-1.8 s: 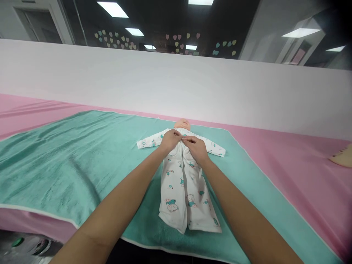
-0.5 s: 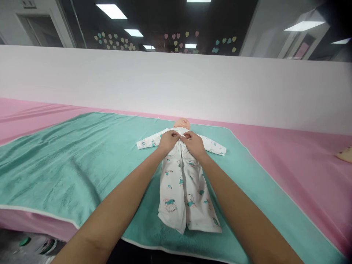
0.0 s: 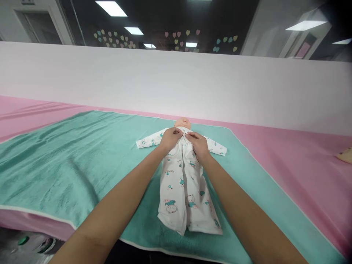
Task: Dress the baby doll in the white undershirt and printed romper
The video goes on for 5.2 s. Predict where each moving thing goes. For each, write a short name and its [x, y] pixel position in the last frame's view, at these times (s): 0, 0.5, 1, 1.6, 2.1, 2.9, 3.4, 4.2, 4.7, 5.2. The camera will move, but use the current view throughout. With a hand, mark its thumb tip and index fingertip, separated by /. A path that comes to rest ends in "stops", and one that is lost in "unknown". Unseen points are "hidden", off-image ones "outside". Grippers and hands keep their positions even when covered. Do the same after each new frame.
left hand: [182, 134]/[183, 135] [183, 135]/[182, 136] [180, 135]/[181, 136] [180, 135]/[179, 132] [179, 136]/[181, 134] [181, 145]/[180, 147] [182, 143]/[182, 144] [184, 142]/[180, 145] [183, 144]/[182, 148] [179, 146]/[182, 146]
right hand: [187, 135]/[186, 134] [185, 137]/[185, 137] [183, 140]/[180, 139] [185, 138]/[181, 135] [184, 141]/[183, 135] [187, 147]/[188, 148] [187, 143]/[185, 148] [185, 146]/[184, 145] [183, 148]/[185, 147] [184, 149]/[185, 147]

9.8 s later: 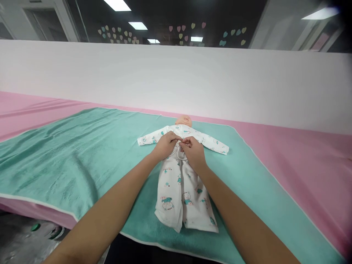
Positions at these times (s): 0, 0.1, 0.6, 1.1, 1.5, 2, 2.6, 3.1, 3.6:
white printed baby outfit: [179, 152] [179, 152] [182, 147] [183, 144] [183, 144] [183, 143] [183, 144] [184, 147] [185, 149]
left hand: [176, 140]/[183, 142] [174, 141]/[181, 143] [174, 156]/[175, 151] [153, 139]/[153, 141] [145, 138]/[143, 137] [137, 130]/[136, 130] [163, 158]/[164, 151] [158, 158]/[159, 158] [164, 202]/[164, 188]
right hand: [182, 143]/[182, 143] [181, 145]/[181, 145] [193, 155]/[188, 155] [209, 148]/[210, 150] [224, 146]/[226, 145] [233, 141]/[233, 139] [202, 162]/[200, 155] [206, 162]/[209, 167] [202, 211]/[206, 206]

